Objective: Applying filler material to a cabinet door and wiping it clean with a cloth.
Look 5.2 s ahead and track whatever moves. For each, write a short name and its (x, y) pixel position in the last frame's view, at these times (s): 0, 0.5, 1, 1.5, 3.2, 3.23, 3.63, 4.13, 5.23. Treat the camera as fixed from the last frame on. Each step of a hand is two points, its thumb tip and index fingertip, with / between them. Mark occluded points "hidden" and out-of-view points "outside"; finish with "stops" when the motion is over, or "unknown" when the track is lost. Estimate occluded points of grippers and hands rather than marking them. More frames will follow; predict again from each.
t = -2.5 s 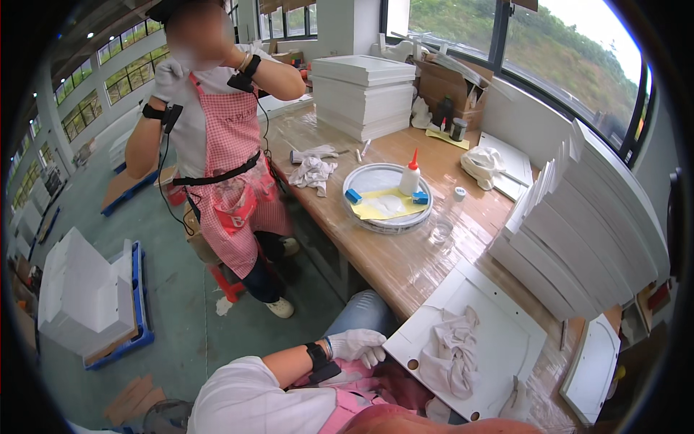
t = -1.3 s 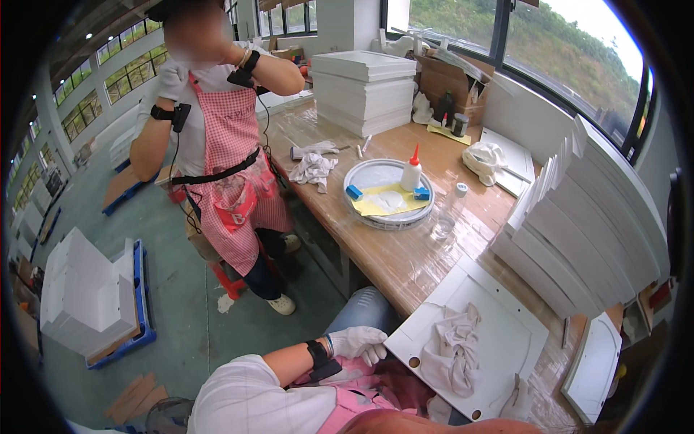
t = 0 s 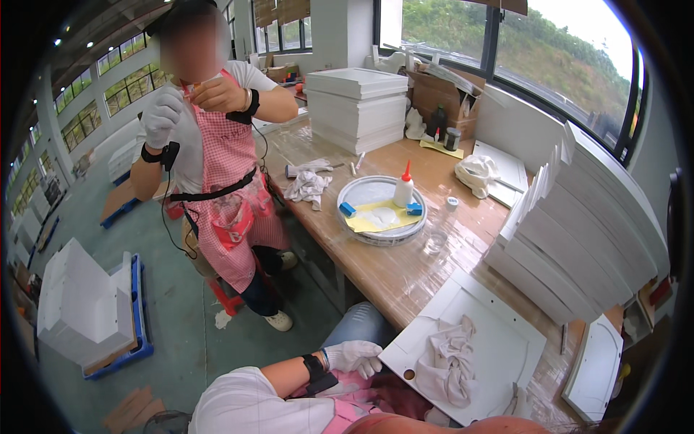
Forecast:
thin flat scraper blade: (515, 392) (514, 391) (515, 395) (523, 391) (522, 386) (522, 386) (522, 384) (519, 385) (491, 411)
left hand: (377, 348)/(379, 359) (375, 348)/(379, 358) (376, 351)/(379, 363) (379, 348)/(382, 360) (380, 342)/(381, 349) stops
right hand: (515, 397)/(516, 384) (512, 398)/(513, 386) (516, 402)/(520, 390) (521, 399)/(524, 387) (521, 394)/(523, 385) (521, 394)/(523, 385) (521, 394)/(524, 384) (518, 393)/(523, 384) (492, 424)/(494, 410)

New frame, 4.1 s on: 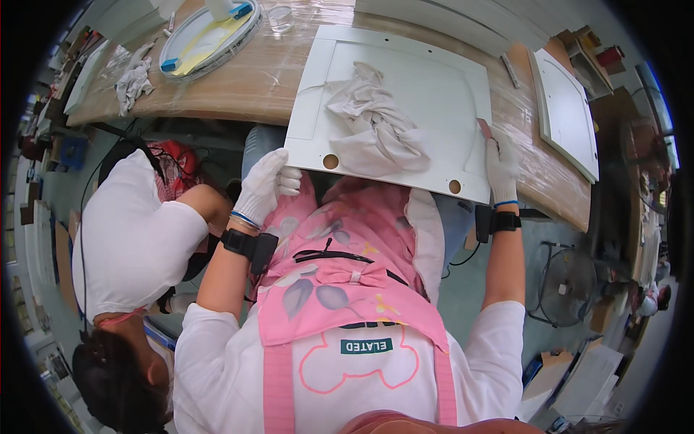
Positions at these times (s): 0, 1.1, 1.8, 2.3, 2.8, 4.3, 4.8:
white cabinet door with two hinge holes: (390, 112) (397, 118) (406, 119) (393, 124) (390, 117) (383, 111) (382, 118)
off-white wiping cloth: (375, 124) (375, 124) (375, 124) (375, 124) (375, 124) (362, 47) (451, 84)
thin flat scraper blade: (485, 130) (470, 168) (487, 172) (495, 144) (512, 109) stops
left hand: (280, 151)/(290, 158) (277, 147)/(294, 154) (267, 152)/(282, 158) (252, 156)/(260, 160) (270, 149)/(283, 148) (283, 143)/(294, 155) (275, 17)/(239, 5)
right hand: (489, 140)/(489, 128) (480, 185)/(472, 166) (487, 194)/(484, 171) (501, 158)/(500, 143) (485, 122)/(487, 99) (357, 48)/(355, 39) (441, 56)/(446, 55)

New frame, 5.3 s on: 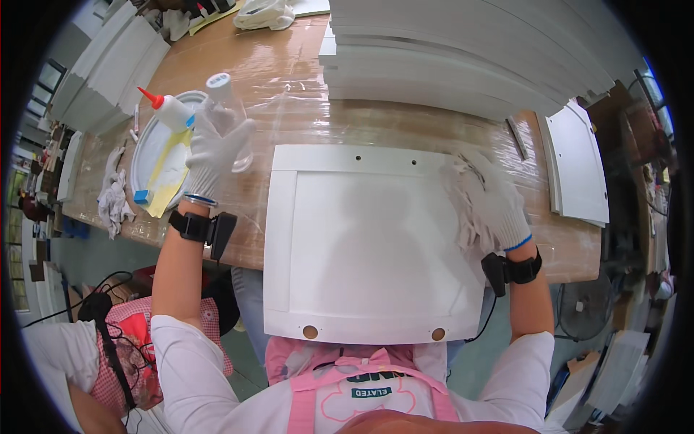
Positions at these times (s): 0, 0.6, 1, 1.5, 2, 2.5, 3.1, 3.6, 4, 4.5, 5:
off-white wiping cloth: (468, 206) (475, 204) (473, 206) (474, 211) (475, 213) (469, 219) (473, 216) (477, 206) (476, 198) (478, 198) (484, 198)
clear plastic bottle with white cap: (230, 122) (214, 167) (224, 163) (304, 145) (389, 138) (432, 138) (255, 101) (228, 112) stops
left hand: (245, 126)/(214, 101) (225, 157)/(242, 130) (239, 154)/(254, 128) (308, 138)/(331, 113) (399, 145)/(407, 123) (440, 154)/(457, 127) (282, 107)/(250, 76) (278, 197)/(240, 159) (282, 227)/(276, 191) stops
right hand: (464, 177)/(459, 154) (478, 195)/(471, 178) (479, 193)/(472, 178) (482, 194)/(476, 176) (482, 195)/(476, 182) (482, 204)/(472, 191) (483, 200)/(476, 186) (481, 192)/(481, 178) (474, 178)/(477, 171) (477, 182)/(481, 176) (482, 178)/(480, 172)

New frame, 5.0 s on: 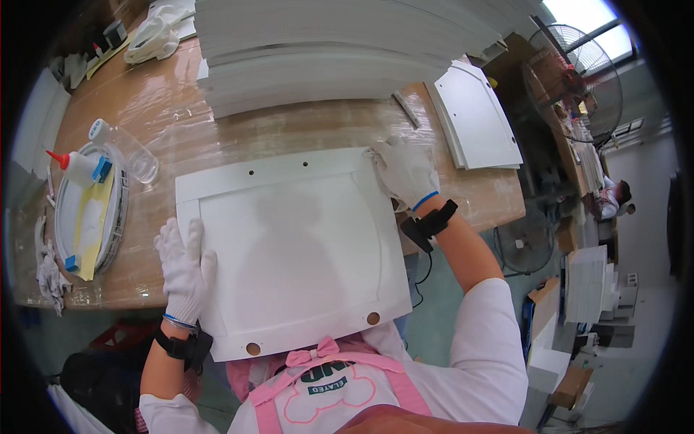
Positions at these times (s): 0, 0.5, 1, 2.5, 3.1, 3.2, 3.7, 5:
off-white wiping cloth: (386, 174) (390, 177) (390, 160) (390, 157) (387, 163) (385, 159) (389, 158) (391, 159)
left hand: (201, 254)/(190, 220) (214, 251)/(197, 218) (228, 251)/(210, 210) (230, 251)/(216, 213) (229, 252)/(213, 214) (229, 251)/(214, 213) (234, 247)/(221, 211) (236, 246)/(222, 211)
right hand: (378, 156)/(376, 151) (377, 157)/(375, 151) (371, 144)/(366, 132) (367, 149)/(361, 139) (368, 146)/(365, 137) stops

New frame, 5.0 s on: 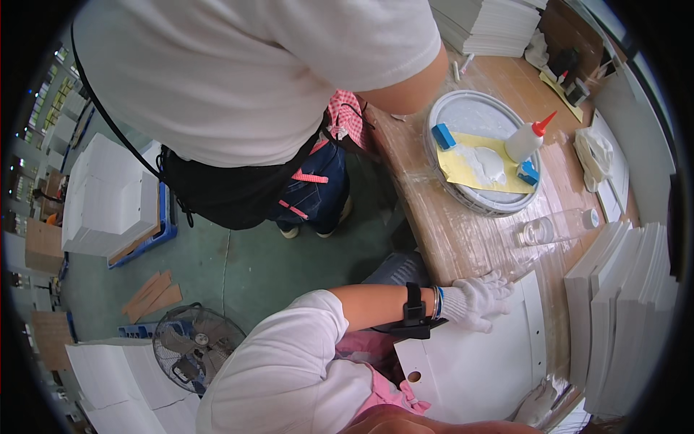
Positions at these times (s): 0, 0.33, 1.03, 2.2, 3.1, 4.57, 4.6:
off-white wiping cloth: (531, 403) (531, 403) (534, 402) (541, 393) hidden (525, 384) (525, 386)
left hand: (483, 330)/(504, 308) (483, 330)/(504, 308) (483, 326)/(506, 305) (295, 252)/(269, 211) (237, 228)/(247, 218) (499, 294)/(493, 288) (500, 293)/(493, 288)
right hand: (542, 387)/(546, 382) (542, 385)/(546, 381) (542, 386)/(547, 381) (545, 374)/(554, 369) (545, 380)/(559, 375) (537, 374)/(540, 374) (538, 374)/(540, 375)

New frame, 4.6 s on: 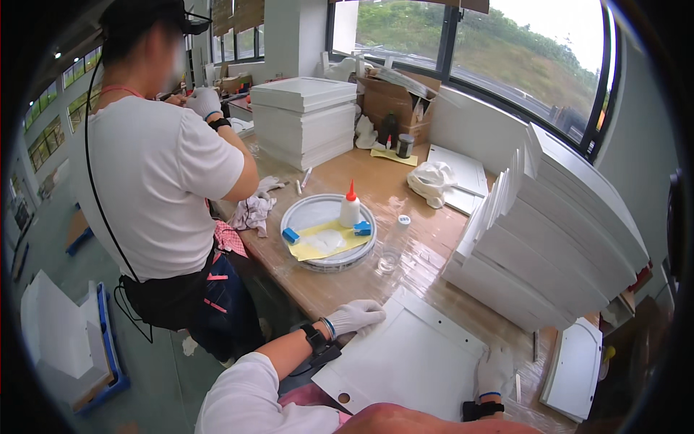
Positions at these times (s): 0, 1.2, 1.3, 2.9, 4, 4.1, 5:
left hand: (384, 316)/(381, 317) (375, 303)/(380, 311) (375, 303)/(380, 311) (375, 303)/(381, 311) (282, 269)/(268, 250) (235, 254)/(218, 244) (376, 306)/(378, 313)

